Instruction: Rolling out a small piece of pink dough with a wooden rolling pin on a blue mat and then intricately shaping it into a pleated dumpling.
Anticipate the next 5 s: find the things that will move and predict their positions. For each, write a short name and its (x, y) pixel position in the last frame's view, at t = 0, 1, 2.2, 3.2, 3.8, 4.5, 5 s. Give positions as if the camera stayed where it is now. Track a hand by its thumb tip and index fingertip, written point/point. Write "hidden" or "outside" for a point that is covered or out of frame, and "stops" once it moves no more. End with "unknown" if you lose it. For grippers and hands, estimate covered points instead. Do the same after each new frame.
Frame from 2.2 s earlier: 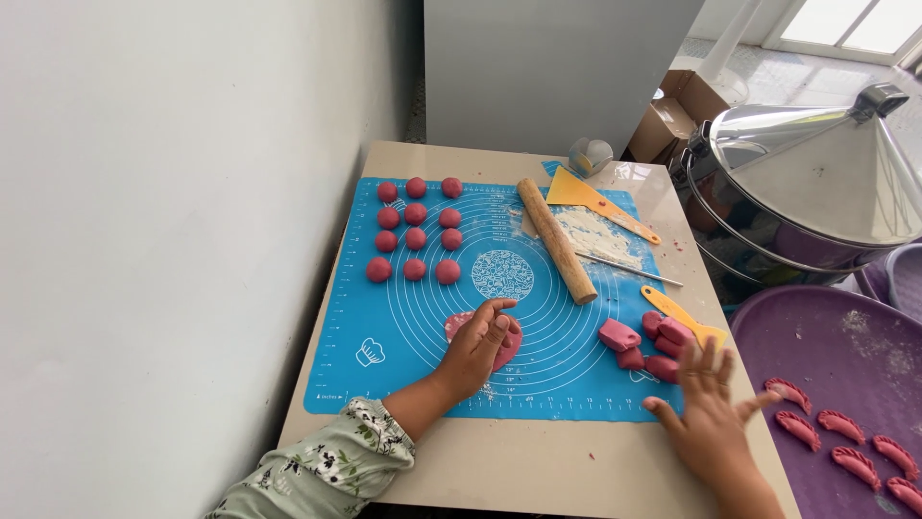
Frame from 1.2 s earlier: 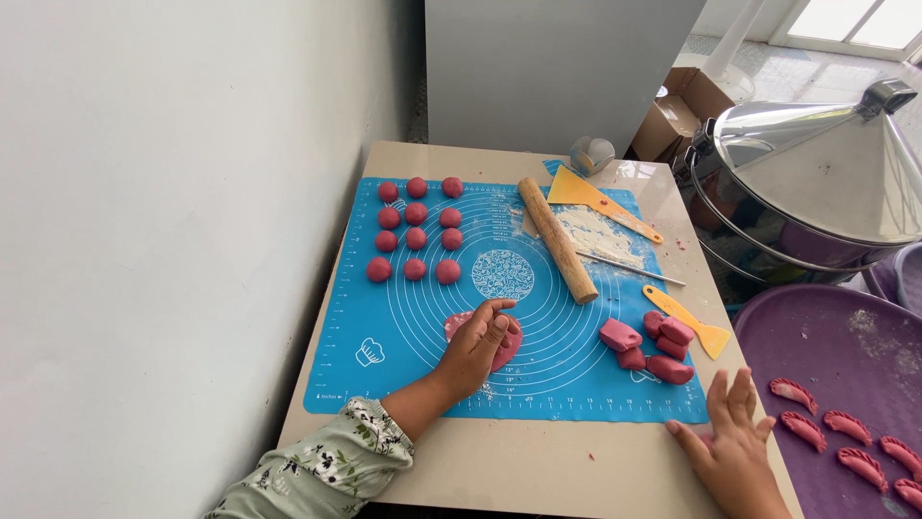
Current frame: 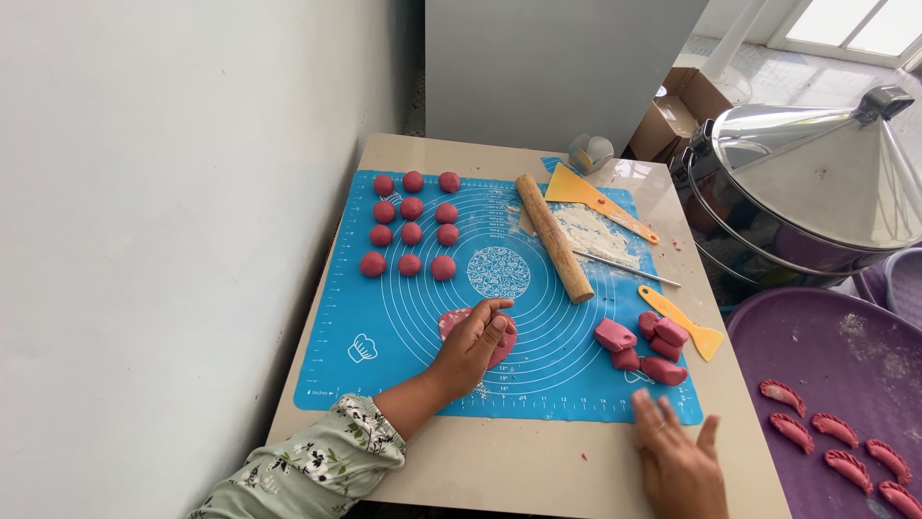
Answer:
pink dough ball: hidden (705, 470) (703, 466) (664, 494) (598, 421) (521, 337) (524, 336)
left hand: (502, 317)/(517, 320) (509, 319)/(518, 307) (511, 324)/(518, 306) (513, 327)/(518, 308) (527, 349)/(542, 335) (534, 342)/(536, 328) (535, 346)/(538, 323)
right hand: (643, 438)/(641, 390) (683, 462)/(725, 415) (666, 467)/(713, 399) (626, 478)/(628, 446) (529, 393)/(511, 359) (515, 353)/(516, 317) (521, 347)/(522, 325)

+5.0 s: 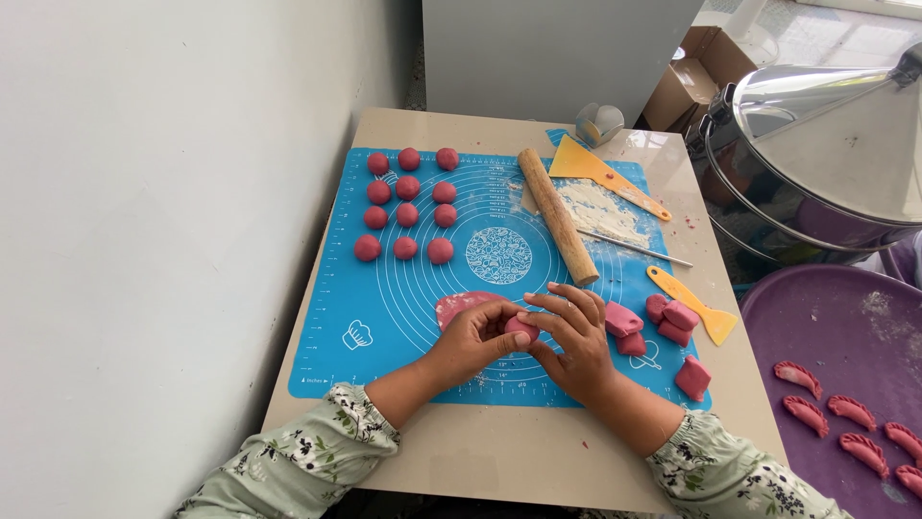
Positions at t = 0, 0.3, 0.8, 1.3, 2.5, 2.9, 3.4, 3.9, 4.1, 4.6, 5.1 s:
pink dough ball: (520, 327) (522, 319) (516, 324) (438, 234) (478, 158) stops
pink dough chunk: (622, 320) (622, 320) (622, 320) (622, 320) (622, 320) (622, 320) (612, 304) (549, 327) (546, 340) (548, 348) (527, 352)
left hand: (531, 337)/(536, 313) (526, 326)/(532, 298) (534, 340)/(532, 305) (451, 240)/(436, 214) (499, 175)/(506, 158) (525, 306)/(533, 289) (535, 313)/(544, 296) (548, 333)/(558, 307) (549, 335)/(557, 328) (570, 378)/(564, 322) (557, 375)/(548, 349)
right hand: (519, 337)/(520, 314) (516, 336)/(521, 300) (517, 335)/(514, 310) (515, 333)/(518, 295) (543, 314)/(534, 284) (654, 252)/(648, 250) (600, 312)/(606, 282) (540, 354)/(549, 304) (540, 356)/(541, 311) (536, 355)/(543, 317) (529, 373)/(533, 332)

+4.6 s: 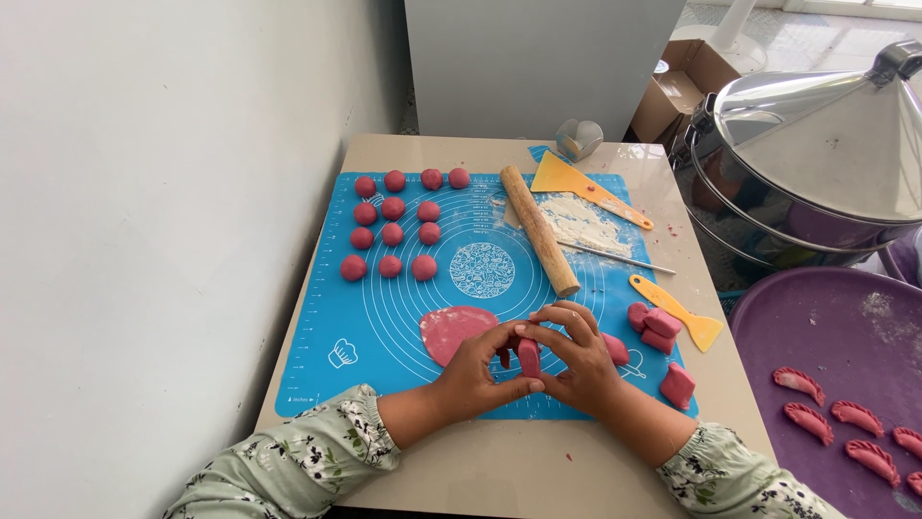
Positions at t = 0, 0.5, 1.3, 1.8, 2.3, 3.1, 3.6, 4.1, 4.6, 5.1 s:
pink dough chunk: (529, 358) (509, 362) (514, 367) (516, 357) (516, 373) (512, 358) (515, 370) (511, 360) (509, 355) (518, 355)
left hand: (544, 386)/(539, 331) (534, 384)/(526, 358) (539, 378)/(539, 374) (541, 374)/(540, 361) (544, 390)/(543, 373) (517, 343)/(534, 338) (518, 368)/(534, 372) (515, 351)/(529, 355) (505, 336)/(524, 330) (534, 369)/(541, 339)
right hand: (517, 365)/(520, 327) (509, 383)/(510, 342) (503, 398)/(503, 352) (512, 373)/(510, 350) (518, 377)/(513, 375) (518, 370)/(511, 330) (517, 372)/(499, 351) (520, 363)/(500, 330) (507, 368)/(501, 326) (510, 377)/(507, 327)

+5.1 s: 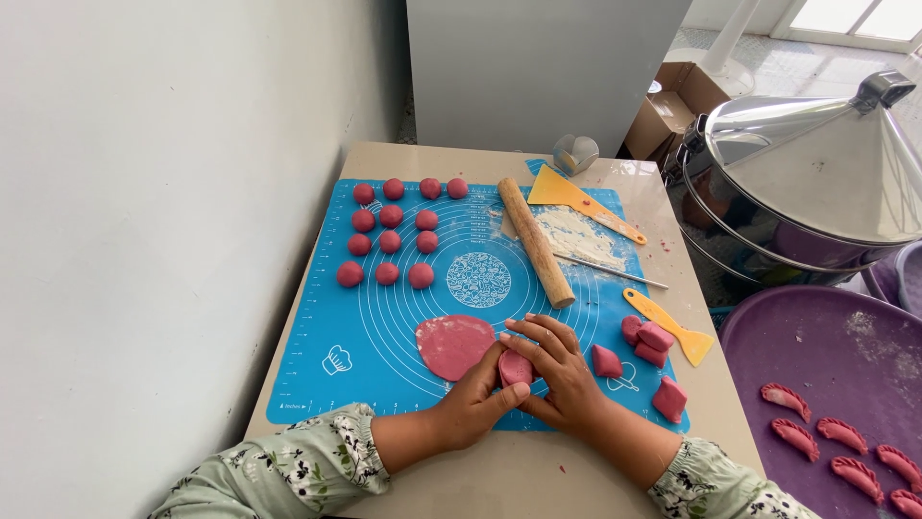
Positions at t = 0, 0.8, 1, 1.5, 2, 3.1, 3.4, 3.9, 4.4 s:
left hand: (531, 383)/(538, 352) (515, 365)/(528, 379) (531, 388)/(536, 379) (508, 359)/(527, 367) (517, 374)/(525, 392) (506, 362)/(526, 351) (497, 363)/(527, 358) (513, 361)/(531, 369) (531, 388)/(540, 379)
right hand: (506, 390)/(504, 339) (502, 410)/(497, 340) (508, 408)/(503, 337) (507, 390)/(506, 331) (499, 405)/(508, 332) (498, 391)/(495, 338) (514, 391)/(508, 332) (514, 394)/(510, 334) (518, 407)/(501, 343)

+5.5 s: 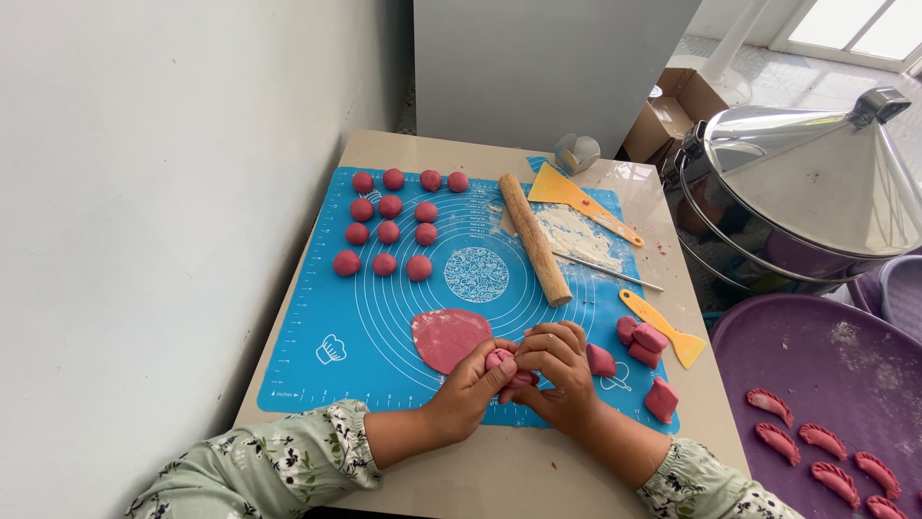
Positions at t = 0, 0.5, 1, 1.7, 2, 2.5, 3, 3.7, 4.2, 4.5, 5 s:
pink dough chunk: (506, 366) (506, 377) (512, 372) (507, 375) (514, 384) (527, 378) (523, 400) (521, 372) (523, 371) (519, 373) (514, 374)
left hand: (512, 363)/(523, 352) (511, 374)/(531, 334) (521, 390)/(503, 311) (509, 367)/(518, 377) (516, 401)/(533, 378) (524, 386)/(540, 378) (526, 390)/(550, 385) (510, 373)/(534, 359) (525, 374)/(543, 363) (523, 371)/(536, 362) (525, 387)/(538, 361)
right hand: (497, 392)/(512, 365) (501, 389)/(501, 350) (508, 381)/(516, 374) (499, 405)/(499, 349) (506, 393)/(502, 367) (525, 378)/(522, 376) (537, 406)/(493, 377) (521, 390)/(520, 321) (537, 375)/(513, 337) (530, 380)/(509, 343) (518, 375)/(505, 354)

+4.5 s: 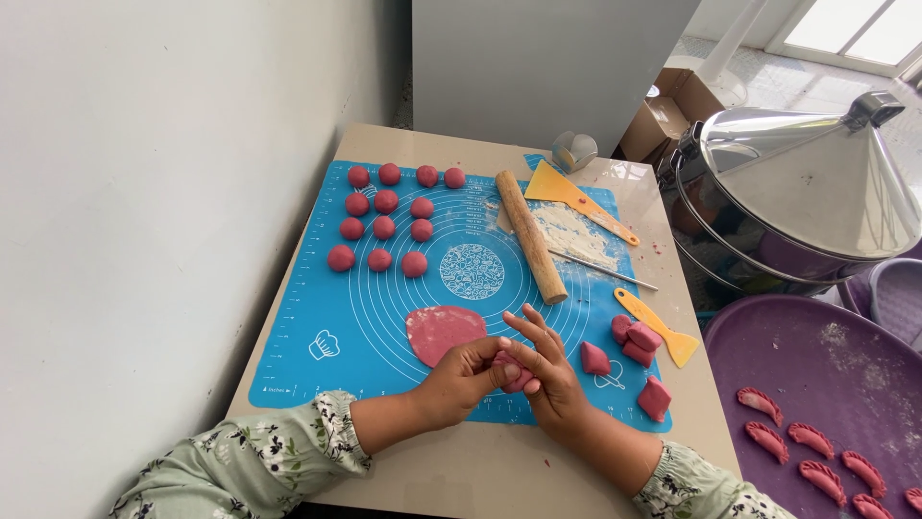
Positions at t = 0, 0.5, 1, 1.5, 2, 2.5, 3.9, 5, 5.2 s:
pink dough chunk: (513, 371) (509, 372) (518, 376) (509, 369) (517, 351) (509, 349) (511, 365) (526, 367) (522, 373)
left hand: (517, 368)/(531, 360) (519, 384)/(533, 359) (511, 362)/(533, 348) (515, 364)/(522, 344) (515, 369)/(526, 326) (503, 350)/(504, 308) (513, 365)/(529, 357) (514, 373)/(515, 336) (531, 389)/(538, 352)
right hand: (524, 378)/(503, 340) (512, 373)/(499, 352) (533, 370)/(509, 363) (528, 367)/(503, 333) (514, 361)/(508, 334) (532, 364)/(504, 325) (519, 363)/(500, 334) (527, 374)/(519, 369) (530, 380)/(506, 376)

